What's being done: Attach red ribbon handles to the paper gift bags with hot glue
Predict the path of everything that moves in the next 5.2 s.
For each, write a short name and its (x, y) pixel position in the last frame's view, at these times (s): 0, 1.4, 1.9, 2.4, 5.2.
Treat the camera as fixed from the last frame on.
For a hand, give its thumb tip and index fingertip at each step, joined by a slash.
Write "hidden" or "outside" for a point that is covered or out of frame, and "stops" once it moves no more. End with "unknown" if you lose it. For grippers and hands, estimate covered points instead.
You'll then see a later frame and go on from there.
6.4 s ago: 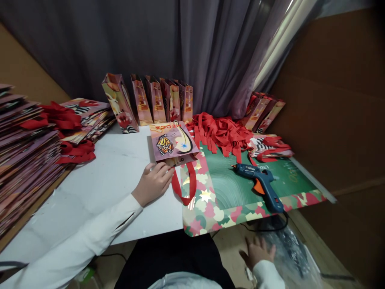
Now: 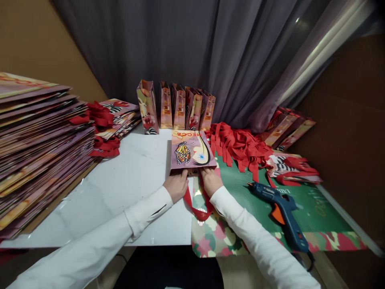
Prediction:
left hand: (186, 180)/(186, 175) (190, 186)/(200, 189) (181, 179)/(206, 179) (243, 236)/(251, 219) (185, 175)/(190, 172)
right hand: (204, 174)/(198, 166) (197, 182)/(197, 174) unknown

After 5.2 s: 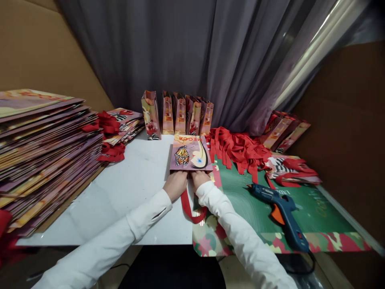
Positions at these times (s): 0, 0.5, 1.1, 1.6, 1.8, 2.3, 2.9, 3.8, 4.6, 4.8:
left hand: (186, 178)/(191, 175) (193, 185)/(203, 184) (186, 179)/(198, 175) (198, 184)/(218, 180) (194, 199)/(233, 214) (188, 207)/(196, 191) (191, 172)/(195, 162) (189, 184)/(190, 180) (173, 185)/(180, 179) (175, 178)/(181, 175)

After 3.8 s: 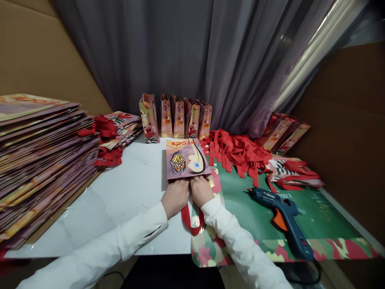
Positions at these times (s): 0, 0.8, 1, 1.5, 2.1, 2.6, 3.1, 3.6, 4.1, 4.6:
left hand: (187, 189)/(188, 184) (171, 189)/(178, 183) (173, 183)/(179, 180) (179, 179)/(183, 178) (186, 183)/(187, 179) (176, 177)/(182, 176) (171, 175)/(176, 175) (171, 174)/(177, 174) (171, 172)/(169, 178) (174, 175)/(180, 171)
right hand: (192, 185)/(189, 184) (204, 182)/(198, 178) (204, 180)/(199, 172) (201, 181)/(192, 175) (200, 181)/(194, 176) (204, 178)/(200, 174) (213, 175)/(206, 174) (211, 175)/(205, 172) (215, 174)/(206, 170) (206, 177)/(200, 173)

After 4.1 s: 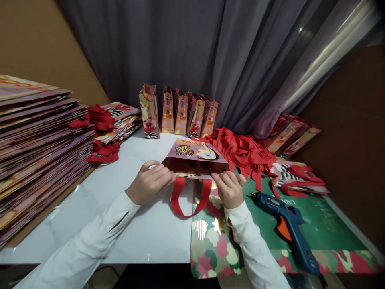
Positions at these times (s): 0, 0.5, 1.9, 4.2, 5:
left hand: (173, 174)/(170, 180) (176, 176)/(182, 171) (175, 177)/(177, 179) (193, 184)/(193, 179) (198, 183)/(201, 170)
right hand: (220, 177)/(211, 173) (209, 179)/(203, 175) (209, 180)/(205, 180) (200, 183)/(195, 177) unknown

